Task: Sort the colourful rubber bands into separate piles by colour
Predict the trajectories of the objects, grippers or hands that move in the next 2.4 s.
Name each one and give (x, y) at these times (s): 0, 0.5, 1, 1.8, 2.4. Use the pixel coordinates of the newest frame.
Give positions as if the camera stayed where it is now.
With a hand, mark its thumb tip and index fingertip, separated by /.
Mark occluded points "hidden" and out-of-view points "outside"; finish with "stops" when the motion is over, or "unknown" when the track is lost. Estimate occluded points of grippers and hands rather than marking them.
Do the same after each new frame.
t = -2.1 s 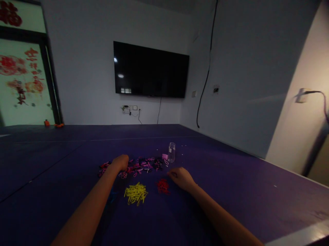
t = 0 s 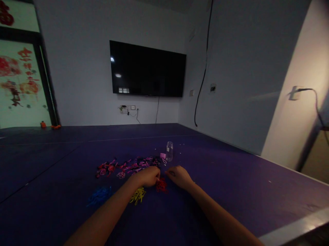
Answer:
red rubber band: hidden hidden hidden (124, 168) (160, 179)
left hand: (156, 180)/(158, 182) (139, 166)/(140, 168) (118, 172)/(121, 173) (119, 170)/(121, 173) (157, 179)/(159, 182)

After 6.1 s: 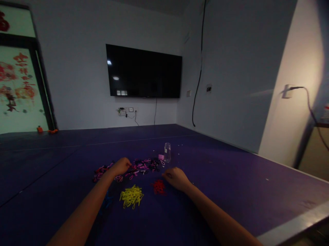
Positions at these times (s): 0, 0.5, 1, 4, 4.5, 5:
left hand: (127, 169)/(131, 171) (125, 171)/(133, 172) (127, 170)/(135, 171) (111, 170)/(110, 172) (108, 171)/(107, 175) (107, 172)/(107, 175)

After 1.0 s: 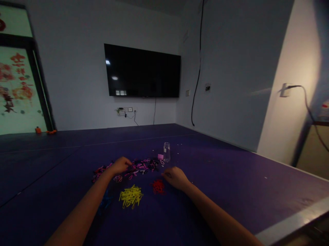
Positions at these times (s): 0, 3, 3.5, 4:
left hand: (126, 170)/(134, 171) (111, 170)/(109, 173) (108, 172)/(107, 176) (106, 173)/(106, 175)

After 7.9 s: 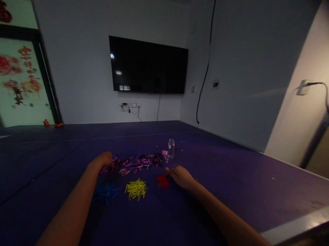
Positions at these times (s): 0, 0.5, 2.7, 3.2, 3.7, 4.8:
red rubber band: hidden hidden (120, 167) (161, 177) hidden hidden
left hand: (111, 166)/(110, 167) (115, 169)/(116, 167) (121, 171)/(122, 170) (159, 178)/(161, 179) (146, 166)/(147, 170) unknown
right hand: (166, 169)/(167, 177) (166, 168)/(166, 176) (166, 169)/(167, 177) (167, 167)/(168, 173) (164, 169)/(167, 177) (162, 171)/(158, 172)

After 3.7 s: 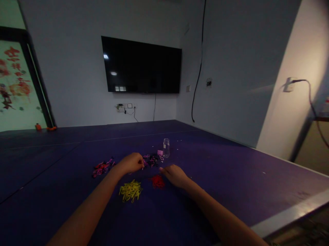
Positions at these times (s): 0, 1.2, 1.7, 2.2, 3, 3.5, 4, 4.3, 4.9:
right hand: (160, 169)/(163, 177) (158, 171)/(154, 172) (157, 170)/(155, 173) (159, 168)/(157, 172) (160, 166)/(159, 172) (152, 177)/(151, 185) (154, 179)/(150, 186) (158, 173)/(154, 179) (159, 171)/(157, 177)

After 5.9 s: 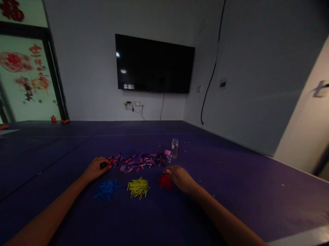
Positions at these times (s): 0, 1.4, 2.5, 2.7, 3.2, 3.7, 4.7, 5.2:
red rubber band: hidden hidden hidden hidden (109, 165) (112, 161) (148, 188) (164, 176)
left hand: (111, 166)/(110, 166) (111, 167)/(111, 166) (111, 167)/(110, 167) (111, 167)/(109, 168) (110, 165)/(109, 167) (111, 159)/(111, 162) (153, 190)/(146, 191) (117, 155)/(117, 158)
right hand: (166, 171)/(163, 176) (166, 170)/(163, 176) (166, 171)/(163, 175) (166, 171)/(163, 176) (166, 171)/(163, 175) (165, 171)/(163, 175) (152, 190)/(145, 194) (166, 175)/(163, 177)

